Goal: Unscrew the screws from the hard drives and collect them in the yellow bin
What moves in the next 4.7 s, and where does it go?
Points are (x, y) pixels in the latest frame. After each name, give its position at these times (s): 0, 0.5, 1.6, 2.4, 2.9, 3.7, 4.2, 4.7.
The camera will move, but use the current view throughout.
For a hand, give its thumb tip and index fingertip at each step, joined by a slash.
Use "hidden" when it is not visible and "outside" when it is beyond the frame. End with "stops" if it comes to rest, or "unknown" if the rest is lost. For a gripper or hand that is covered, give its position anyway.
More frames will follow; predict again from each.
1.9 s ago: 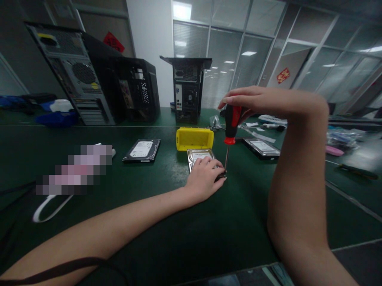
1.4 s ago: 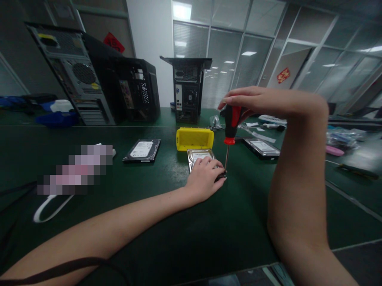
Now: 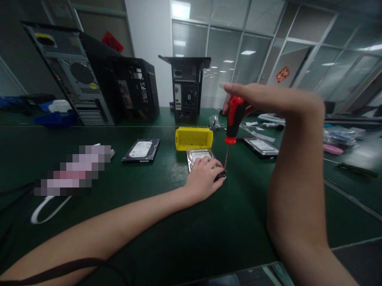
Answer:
right hand: (222, 94)/(223, 112) (219, 104)/(215, 107) (220, 105)/(217, 110) (222, 103)/(216, 101) (222, 102)/(220, 110) (223, 106)/(224, 110) (217, 104)/(222, 115) (215, 104)/(219, 114)

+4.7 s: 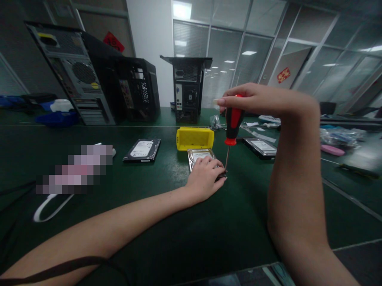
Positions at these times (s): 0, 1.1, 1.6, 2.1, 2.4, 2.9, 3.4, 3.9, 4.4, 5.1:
right hand: (217, 105)/(221, 114) (216, 110)/(227, 120) (214, 108)/(234, 118) (231, 95)/(235, 113) (226, 96)/(222, 112) (223, 98)/(224, 112) (222, 100)/(228, 116) (225, 106)/(224, 109) (221, 108)/(220, 112) (221, 95)/(226, 113)

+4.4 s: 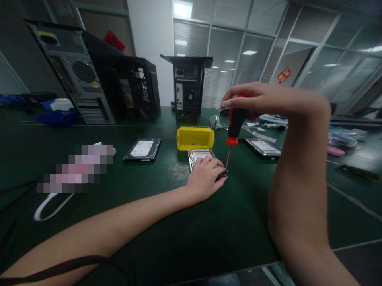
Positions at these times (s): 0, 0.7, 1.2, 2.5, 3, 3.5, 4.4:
red and black screwdriver: (233, 132) (233, 132) (232, 132) (232, 132) (236, 130) (244, 119) (246, 120)
left hand: (226, 178)/(226, 173) (227, 178)/(226, 173) (226, 178)/(226, 173) (227, 178)/(226, 173) (227, 179)/(226, 173) (226, 178)/(226, 173) (231, 188)/(236, 184)
right hand: (222, 108)/(222, 111) (223, 94)/(227, 113) (226, 102)/(224, 113) (221, 108)/(232, 118) (230, 99)/(234, 108) (244, 79)/(249, 97) (243, 81)/(248, 98)

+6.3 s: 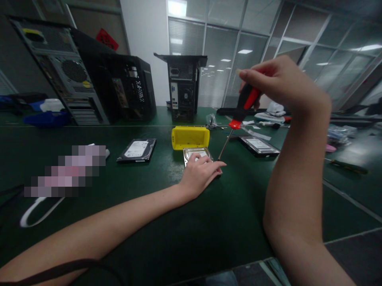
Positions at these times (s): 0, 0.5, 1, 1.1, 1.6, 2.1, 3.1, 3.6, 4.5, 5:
red and black screwdriver: (238, 118) (239, 119) (240, 119) (239, 120) (239, 120) (238, 121) (240, 126) (235, 127) (232, 130) (237, 128)
left hand: (219, 171)/(224, 164) (219, 170)/(223, 163) (219, 171)/(226, 160) (219, 171)/(227, 159) (220, 175)/(228, 159) (221, 174)/(225, 171) (221, 173)/(223, 173) (220, 174)/(222, 174) (222, 176)/(222, 173) (220, 176)/(219, 173)
right hand: (240, 77)/(245, 95) (241, 78)/(246, 97) (241, 80)/(247, 97) (241, 80)/(246, 97) (239, 80)/(245, 98) (237, 83)/(242, 98) (232, 90)/(242, 103) (229, 96)/(238, 106) (223, 103)/(233, 110) (232, 98)/(240, 107)

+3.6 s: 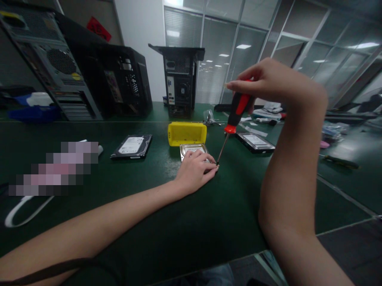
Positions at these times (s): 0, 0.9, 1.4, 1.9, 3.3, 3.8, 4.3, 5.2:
left hand: (217, 169)/(218, 170) (218, 171)/(219, 169) (217, 172)/(216, 169) (217, 173)/(212, 168) (222, 170)/(220, 158) (223, 171)/(220, 153) (221, 172)/(220, 156) (214, 168)/(217, 167)
right hand: (226, 88)/(236, 99) (221, 95)/(231, 104) (229, 91)/(238, 101) (230, 91)/(238, 100) (235, 89)/(244, 100) stops

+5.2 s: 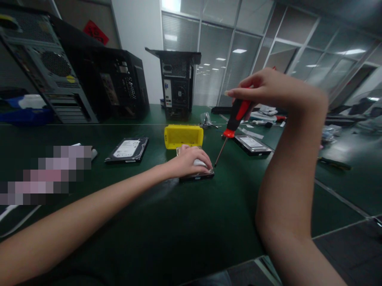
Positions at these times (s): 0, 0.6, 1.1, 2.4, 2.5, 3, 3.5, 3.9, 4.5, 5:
red and black screwdriver: (232, 126) (233, 126) (233, 126) (232, 127) (232, 127) (232, 127) (236, 128) (253, 127) (250, 128) (247, 128)
left hand: (210, 172)/(213, 171) (214, 171)/(213, 172) (213, 169)/(213, 170) (213, 173)/(211, 173) (213, 171)/(211, 170) (212, 164)/(209, 163) (215, 174)/(214, 171) (229, 190)/(232, 192) (233, 184)/(231, 185) (215, 168)/(213, 171)
right hand: (228, 95)/(238, 107) (228, 96)/(236, 106) (229, 95)/(237, 106) (228, 97)/(236, 105) (227, 97)/(236, 105) (228, 97)/(236, 104) (234, 98)/(241, 108) (252, 98)/(260, 111) (251, 99)/(257, 110) (247, 99)/(253, 111)

